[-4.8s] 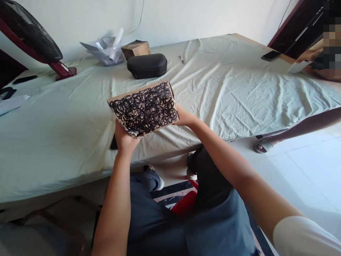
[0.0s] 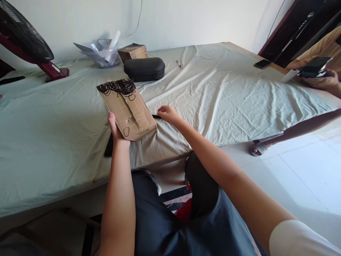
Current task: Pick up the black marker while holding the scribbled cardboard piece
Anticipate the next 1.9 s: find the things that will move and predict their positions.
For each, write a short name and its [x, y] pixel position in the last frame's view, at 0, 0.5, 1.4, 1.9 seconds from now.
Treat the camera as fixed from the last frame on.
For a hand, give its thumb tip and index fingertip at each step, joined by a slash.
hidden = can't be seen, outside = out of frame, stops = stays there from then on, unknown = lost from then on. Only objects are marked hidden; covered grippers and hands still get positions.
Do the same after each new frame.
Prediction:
right hand: [158, 113]/[156, 113] [155, 110]/[154, 112] [166, 121]/[162, 119] [165, 113]/[161, 114]

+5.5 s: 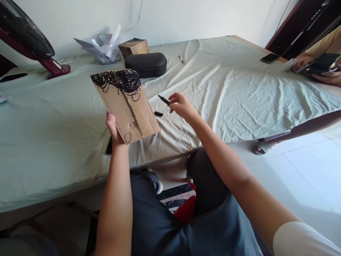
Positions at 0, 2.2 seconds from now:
scribbled cardboard box: [126, 105] [135, 97]
right hand: [171, 106]/[168, 99] [156, 98]/[149, 101]

